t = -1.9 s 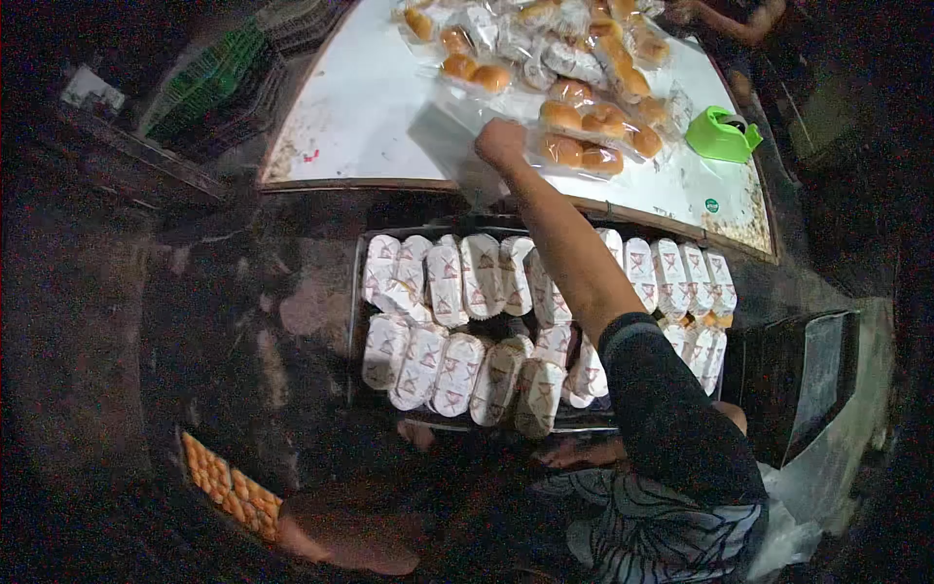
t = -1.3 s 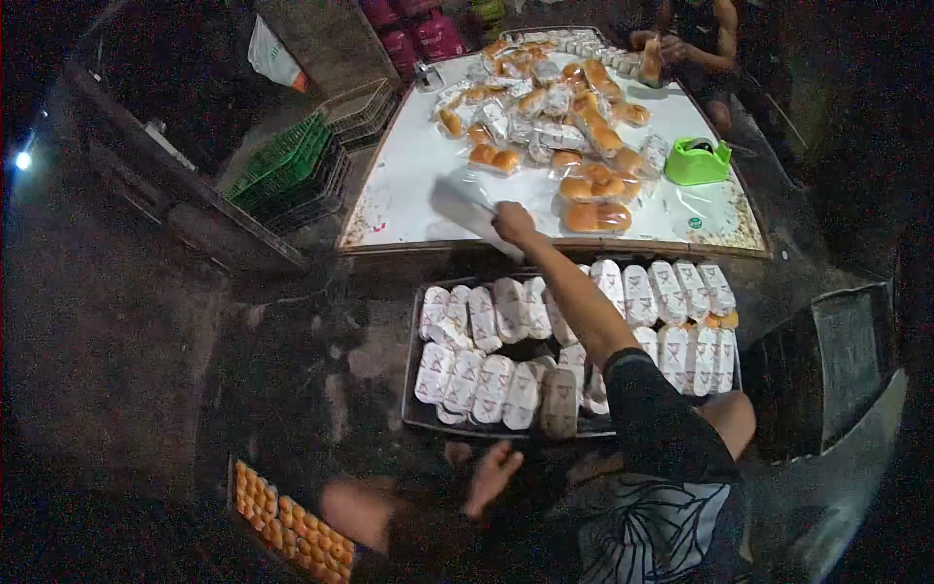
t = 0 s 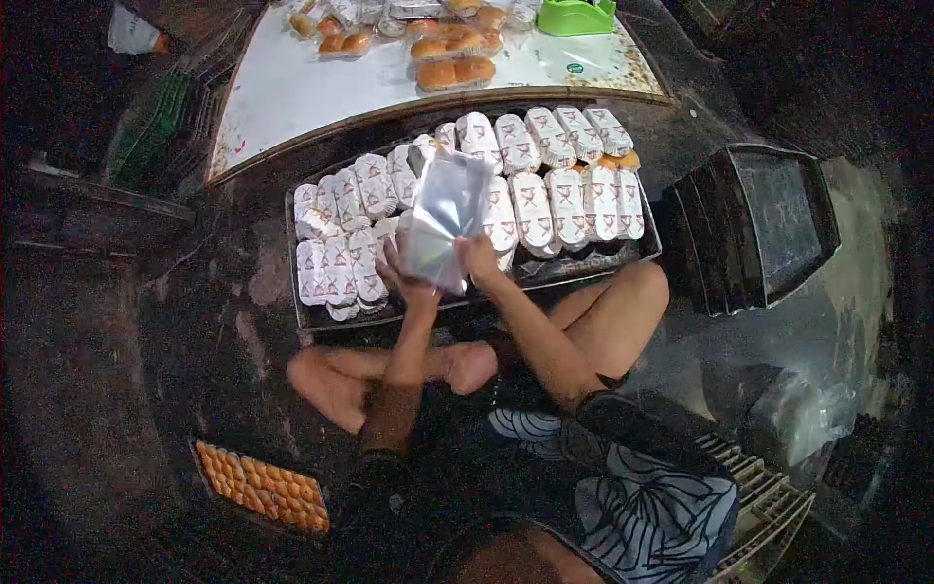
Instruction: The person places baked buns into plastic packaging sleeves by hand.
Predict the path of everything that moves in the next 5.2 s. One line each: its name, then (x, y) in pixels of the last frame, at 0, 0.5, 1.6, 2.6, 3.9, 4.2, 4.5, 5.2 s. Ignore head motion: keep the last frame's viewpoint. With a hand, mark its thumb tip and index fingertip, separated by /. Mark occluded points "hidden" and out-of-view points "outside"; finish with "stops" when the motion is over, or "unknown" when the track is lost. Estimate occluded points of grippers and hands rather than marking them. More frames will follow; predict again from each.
stack of clear plastic sleeves: (445, 219) (549, 176) (529, 185) (458, 226) stops
golden double bun in paper liner: hidden hidden (434, 180) (437, 225) (428, 222) (387, 273) (407, 259) (428, 268)
clear plastic sleeve: hidden hidden hidden hidden (346, 283) (332, 258) (363, 234) (381, 233)
left hand: (440, 259)/(419, 235) (476, 259)/(475, 231) (454, 206)/(433, 186) (473, 300)/(474, 296) (314, 283)/(323, 266) (321, 271)/(319, 250) (373, 257)/(343, 235) (413, 260)/(391, 225)
right hand: (457, 236)/(455, 237) (571, 193)/(573, 195) (542, 220)/(540, 214) (492, 336)/(500, 332) (423, 239)/(438, 225) (403, 297)/(413, 239) (406, 261)/(426, 256) (424, 253)/(451, 231)

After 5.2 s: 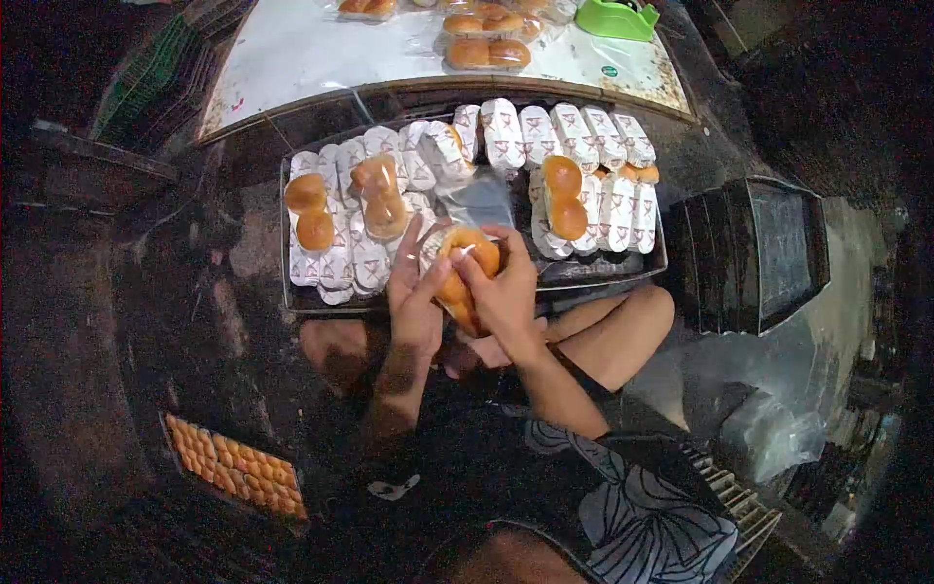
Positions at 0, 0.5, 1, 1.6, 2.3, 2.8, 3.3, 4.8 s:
golden double bun in paper liner: (464, 274) (452, 322) (442, 294) outside hidden hidden hidden hidden
golden double bun in paper liner: (565, 197) (565, 197) (565, 197) (565, 197) (565, 197) (554, 191) (447, 259) (464, 316)
clear plastic sleeve: (409, 226) (413, 244) (425, 264) outside hidden hidden hidden hidden
clear plastic sleeve: hidden hidden hidden hidden (493, 253) (373, 213) (389, 202) (422, 224)
left hand: (445, 262)/(418, 217) (421, 267)/(442, 239) (403, 289)/(441, 260) (485, 295)/(478, 279) (500, 293)/(497, 276) (345, 223)/(352, 198) (380, 221)/(369, 193) (428, 252)/(417, 207)
right hand: (455, 255)/(484, 232) (440, 286)/(490, 244) (449, 312)/(479, 265) (450, 113)/(474, 64) (509, 264)/(500, 258) (547, 206)/(561, 176) (468, 308)/(459, 258) (457, 274)/(480, 246)

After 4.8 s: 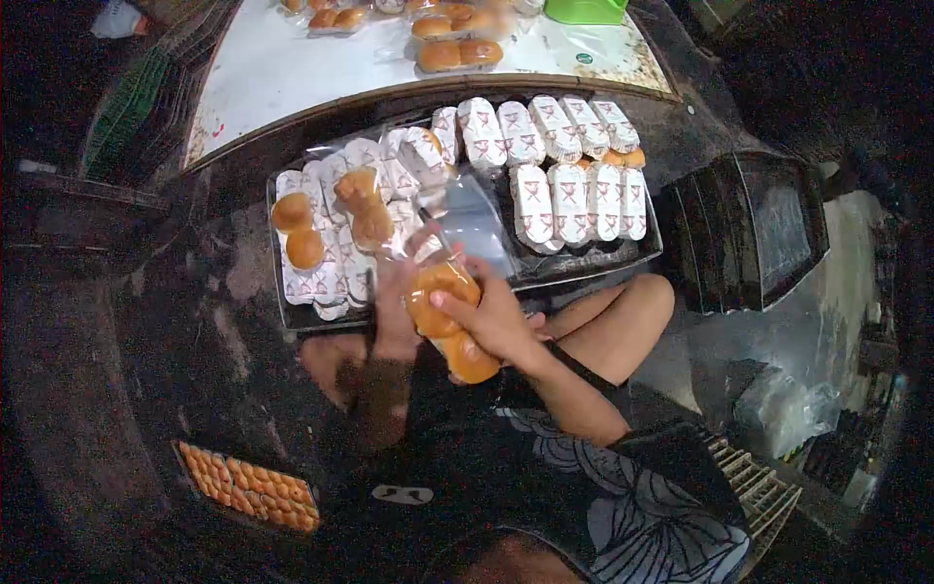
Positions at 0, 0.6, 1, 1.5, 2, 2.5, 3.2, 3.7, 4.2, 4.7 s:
golden double bun in paper liner: (454, 321) (453, 304) (414, 282) (381, 278) (425, 232) hidden hidden hidden hidden hidden
golden double bun in paper liner: (533, 203) (533, 203) (533, 203) (533, 203) (533, 203) (533, 203) (533, 203) (533, 203) (531, 204) (426, 313)
clear plastic sleeve: (401, 234) (423, 261) (400, 256) (343, 240) (429, 236) hidden hidden hidden hidden hidden
clear plastic sleeve: hidden hidden hidden hidden hidden hidden (484, 245) (486, 226) (355, 237) (337, 252)
left hand: (409, 261)/(396, 217) (435, 300)/(442, 253) (427, 310)/(421, 277) (375, 276)/(397, 238) (462, 291)/(459, 273) (456, 303)/(454, 294) (493, 279)/(491, 273) (488, 282)/(483, 262) (318, 250)/(351, 225) (346, 270)/(331, 224)
right hand: (442, 280)/(463, 249) (439, 282)/(477, 238) (436, 299)/(464, 255) (416, 298)/(442, 252) (462, 224)/(462, 217) (465, 363)/(471, 357) (504, 293)/(499, 269) (517, 229)/(493, 222) (523, 213)/(536, 194) (431, 301)/(441, 257)

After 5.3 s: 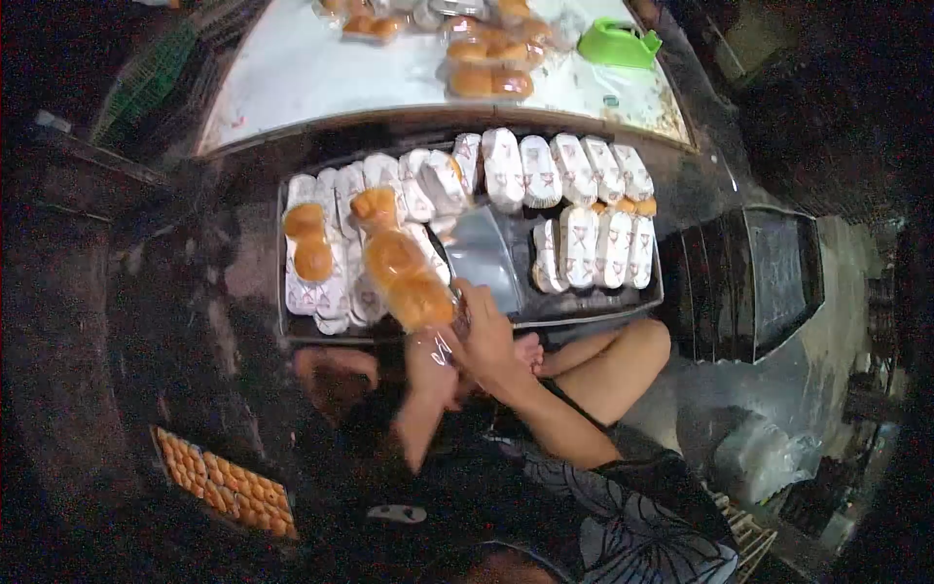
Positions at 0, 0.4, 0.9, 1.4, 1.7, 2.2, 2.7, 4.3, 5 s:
golden double bun in paper liner: (579, 245) (579, 245) (579, 245) (582, 241) (562, 296) (481, 340) (468, 291) (420, 338) hidden
golden double bun in paper liner: (613, 248) (613, 248) (613, 248) (613, 248) (592, 270) stops
clear plastic sleeve: hidden hidden (480, 283) (413, 270) (390, 257) (408, 253) (408, 258) (400, 303) hidden
left hand: (420, 317)/(427, 296) (468, 325)/(463, 322) (487, 328)/(487, 317) (393, 282)/(402, 264) (361, 272)/(380, 246) (394, 274)/(408, 258) (390, 284)/(407, 272) (394, 312)/(407, 293) (457, 331)/(459, 317)
right hand: (445, 327)/(454, 288) (460, 243)/(467, 209) (496, 318)/(488, 303) (563, 238)/(601, 222) (574, 292)/(559, 280) (484, 337)/(480, 313) (476, 313)/(492, 261) (444, 359)/(473, 303) (464, 326)/(466, 313)

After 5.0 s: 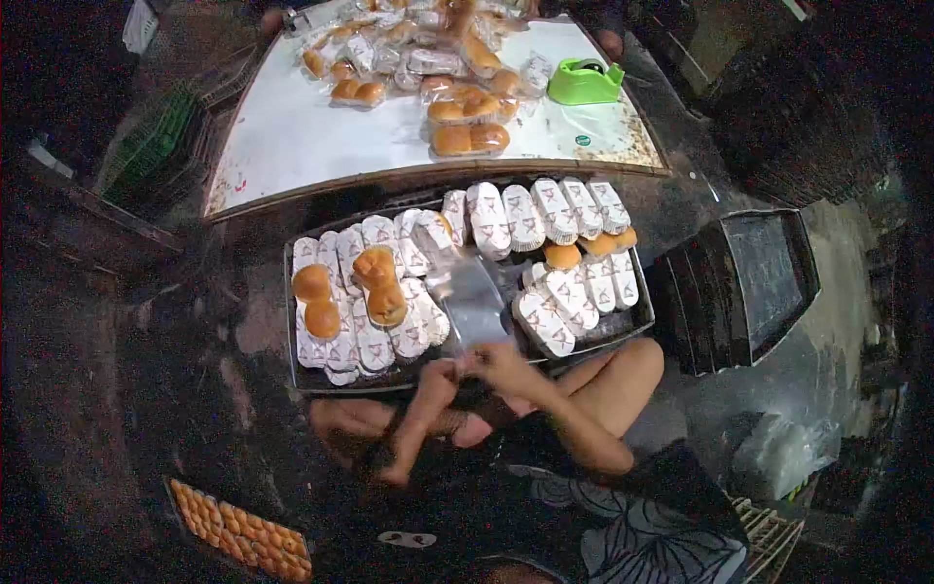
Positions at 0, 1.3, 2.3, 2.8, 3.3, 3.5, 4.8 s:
golden double bun in paper liner: (543, 323) (483, 325) (478, 384) (489, 344) (461, 367) (447, 372) hidden
golden double bun in paper liner: (572, 299) (531, 311) (520, 285) stops
clear plastic sleeve: (470, 333) (396, 314) (429, 315) (424, 312) (436, 337) (425, 347) hidden
left hand: (460, 374)/(461, 361) (361, 319)/(388, 295) (403, 325)/(432, 286) (418, 334)/(409, 289) (441, 366)/(461, 340) (427, 366)/(461, 343) (499, 361)/(499, 355)
right hand: (463, 367)/(464, 355) (547, 308)/(535, 284) (481, 386)/(489, 364) (476, 343)/(500, 324) (468, 373)/(494, 336) (454, 379)/(477, 341) (498, 334)/(488, 333)

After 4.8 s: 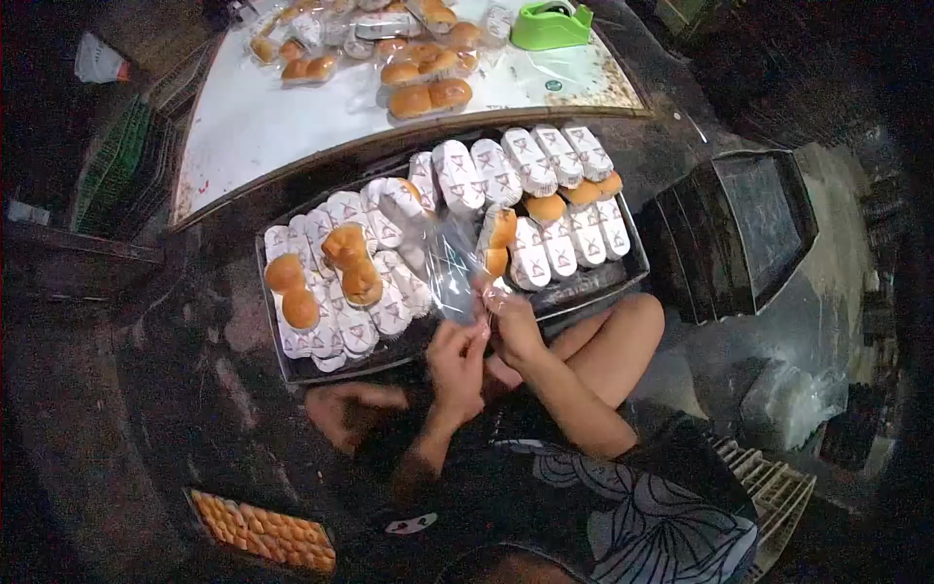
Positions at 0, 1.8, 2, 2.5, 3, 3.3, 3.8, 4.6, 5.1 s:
golden double bun in paper liner: (496, 242) (448, 181) outside hidden hidden hidden hidden hidden hidden
golden double bun in paper liner: (528, 253) (528, 253) (528, 253) (528, 253) (528, 249) (542, 276) (434, 334) (353, 323) (373, 297)
clear plastic sleeve: (455, 270) (441, 199) outside hidden hidden hidden hidden hidden hidden
clear plastic sleeve: hidden hidden hidden (467, 292) (388, 312) (355, 294) (373, 285) (347, 315) (372, 301)
clear plastic sleeve: hidden hidden hidden hidden hidden hidden (465, 327) (504, 272) (504, 272)
left hand: (480, 333)/(479, 326) (473, 334)/(463, 314) (453, 344)/(455, 339) (486, 334)/(479, 326) (365, 316)/(368, 294) (330, 314)/(338, 286) (345, 300)/(355, 259) (303, 316)/(325, 287) (400, 325)/(401, 304)
right hand: (477, 303)/(467, 302) (437, 190)/(440, 166) (420, 272)/(426, 235) (486, 326)/(485, 316) (517, 255)/(535, 240) (537, 255)/(531, 260) (442, 318)/(440, 281) (521, 258)/(521, 243) (414, 349)/(411, 323)

